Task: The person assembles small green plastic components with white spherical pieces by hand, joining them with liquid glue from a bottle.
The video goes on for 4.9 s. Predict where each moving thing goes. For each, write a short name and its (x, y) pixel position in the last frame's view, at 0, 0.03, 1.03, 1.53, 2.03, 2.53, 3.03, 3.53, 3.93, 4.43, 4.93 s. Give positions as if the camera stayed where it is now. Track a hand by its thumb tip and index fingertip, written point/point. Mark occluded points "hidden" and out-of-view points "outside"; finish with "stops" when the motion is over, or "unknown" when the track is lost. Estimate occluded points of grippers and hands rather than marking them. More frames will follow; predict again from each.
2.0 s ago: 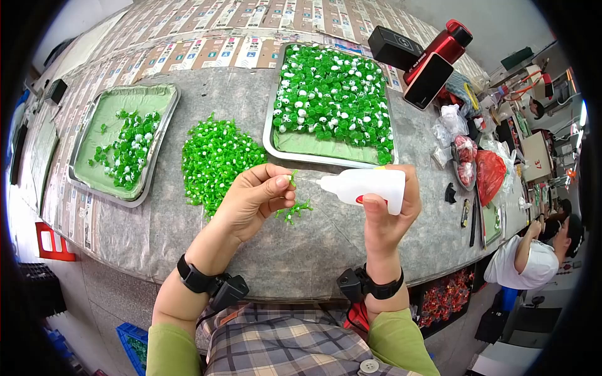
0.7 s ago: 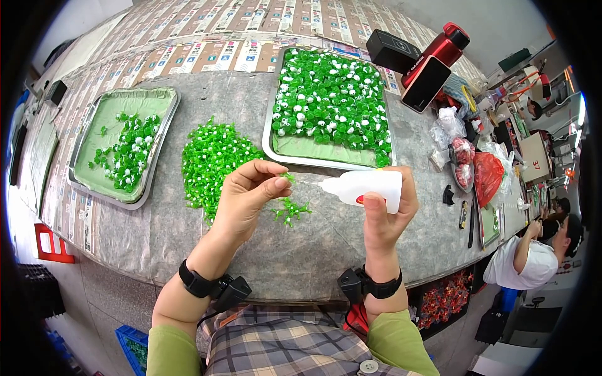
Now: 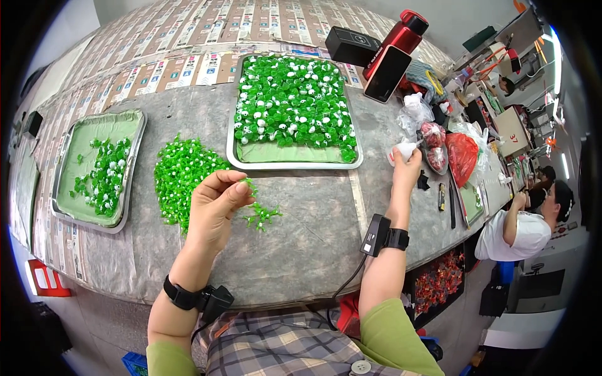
small green plastic stem: (248, 182) (248, 182) (258, 190) (261, 189) (265, 198) (263, 194) hidden hidden hidden hidden hidden
small green plastic stem: hidden hidden hidden hidden hidden hidden hidden (279, 199) (273, 209) (243, 182) (255, 179)
left hand: (241, 185)/(241, 178) (241, 184)/(242, 178) (249, 190)/(251, 183) (252, 190)/(252, 185) (260, 203)/(257, 196) (257, 197)/(254, 192) (169, 159)/(182, 152) (266, 205)/(272, 187) (266, 216)/(273, 202) (236, 185)/(240, 178) (247, 182)/(250, 177)
right hand: (399, 147)/(413, 145) (403, 147)/(420, 146) (285, 190)/(281, 177) (275, 193)/(275, 179) (277, 197)/(271, 181) (275, 193)/(269, 183) (283, 206)/(288, 197) (282, 209)/(284, 196) (280, 210)/(276, 203) (394, 151)/(408, 152) (396, 144)/(406, 144)

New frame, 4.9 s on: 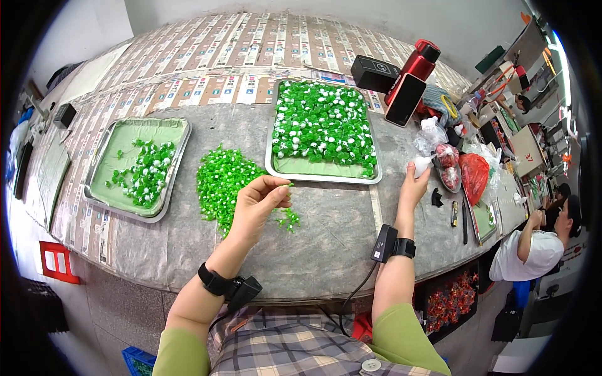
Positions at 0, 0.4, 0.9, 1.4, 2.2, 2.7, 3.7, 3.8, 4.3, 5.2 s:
white glue bottle: (420, 165) (419, 165) (420, 163) (370, 161) (348, 201) (344, 203) (345, 201) (346, 201) (399, 158) (412, 170)
small green plastic stem: (290, 185) (288, 187) (289, 185) (283, 192) (287, 201) (288, 202) (281, 198) (283, 198) (279, 196) (280, 193)
left hand: (282, 188)/(285, 184) (282, 190)/(284, 185) (282, 187)/(282, 184) (276, 192)/(278, 189) (278, 202)/(282, 199) (280, 203)/(282, 201) (277, 201)/(277, 195) (277, 202)/(277, 195) (273, 200)/(274, 194) (273, 196)/(274, 192)
right hand: (412, 163)/(422, 163) (411, 163)/(420, 163) (412, 160)/(418, 159) (367, 168)/(370, 158) (340, 212)/(358, 192) (331, 212)/(352, 191) (340, 208)/(357, 189) (338, 208)/(355, 189) (395, 159)/(401, 153) (366, 174)/(363, 166)

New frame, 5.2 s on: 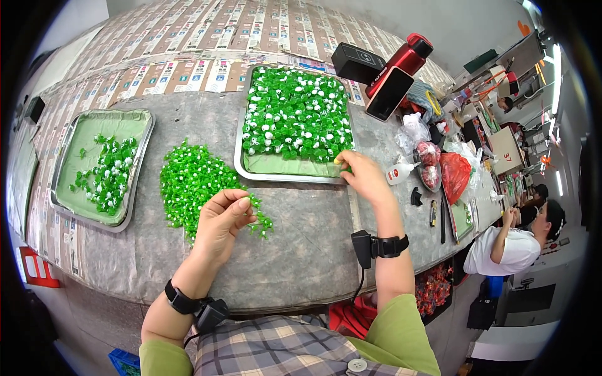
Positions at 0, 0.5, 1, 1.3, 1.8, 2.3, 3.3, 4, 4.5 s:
white glue bottle: (400, 173) (400, 173) (400, 173) (400, 173) (400, 173) (400, 173) (400, 173) (400, 173) (382, 159)
small green plastic stem: (251, 197) (263, 211) (260, 208) (261, 206) (262, 211) (264, 214) hidden hidden hidden
white and green ball piece: (340, 165) (270, 214) (269, 208) (272, 204) (269, 209) (271, 212) hidden hidden hidden
left hand: (243, 201)/(245, 195) (256, 210)/(260, 204) (252, 208)/(255, 204) (251, 207)/(252, 200) (259, 212)/(258, 206) (261, 219)/(257, 213) (233, 195)/(245, 193) (241, 199)/(242, 203) (245, 205)/(249, 200)
right hand: (345, 172)/(342, 162) (277, 210)/(275, 193) (276, 213)/(271, 201) (280, 210)/(278, 196) (277, 213)/(273, 202) (277, 212)/(267, 202) (280, 220)/(281, 215) (413, 169)/(428, 171) (381, 163)/(382, 152)

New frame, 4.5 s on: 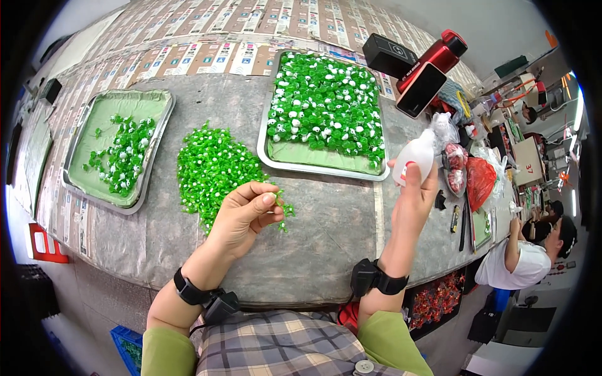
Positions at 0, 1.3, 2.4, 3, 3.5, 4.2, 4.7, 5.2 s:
white glue bottle: (416, 158) (351, 199) (429, 149) (424, 169) stops
white and green ball piece: hidden hidden hidden (379, 161) (331, 169) (293, 203) (299, 193) (290, 197)
right hand: (416, 162)/(416, 150) (339, 211)/(364, 185) (424, 150)/(429, 144) (388, 162)/(391, 154) (334, 178)/(337, 166) (299, 208)/(296, 193) (304, 197)/(301, 184) (295, 206)/(294, 191)

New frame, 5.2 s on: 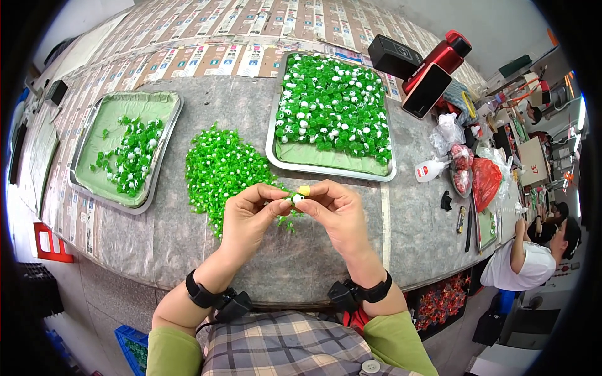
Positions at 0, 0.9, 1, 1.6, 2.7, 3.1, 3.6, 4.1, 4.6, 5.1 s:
white glue bottle: (429, 170) (429, 170) (429, 170) (429, 170) (430, 171) (409, 166) (363, 207) (352, 208) (359, 204) (357, 207)
small green plastic stem: hidden hidden hidden (296, 210) (288, 199) (290, 202) (290, 199) (290, 197) (290, 195) (285, 194)
left hand: (285, 202)/(285, 197) (287, 211)/(286, 205) (287, 211)/(285, 205) (174, 153)/(192, 145) (279, 197)/(284, 195) (281, 200)/(286, 195) unknown
right hand: (303, 206)/(302, 192) (305, 205)/(297, 195) (304, 204)/(297, 195) (304, 213)/(306, 203) (423, 169)/(434, 168) (409, 172)/(414, 158) (357, 220)/(377, 194) (343, 218)/(365, 196) (348, 215)/(370, 192) (349, 218)/(367, 197)

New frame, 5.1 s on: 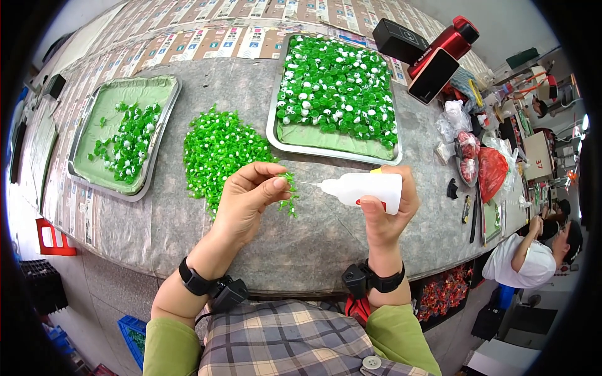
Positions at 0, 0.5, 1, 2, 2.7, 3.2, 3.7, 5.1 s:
white glue bottle: (365, 190) (425, 141) (437, 158) stops
small green plastic stem: (287, 177) (284, 174) (280, 173) (290, 181) (294, 185) (293, 180) (294, 188) hidden
left hand: (280, 180)/(280, 171) (276, 178)/(277, 169) (270, 175)/(273, 168) (280, 180)/(283, 172) (284, 182)/(288, 178) (283, 180)/(284, 175) (288, 190)/(288, 184) (291, 196)/(298, 185)
right hand: (356, 202)/(375, 180) (421, 144)/(427, 140) (442, 150)/(458, 152) (310, 188)/(310, 177) (309, 188)/(306, 180) (312, 186)/(311, 171) (308, 190)/(303, 174) (316, 181)/(316, 178)

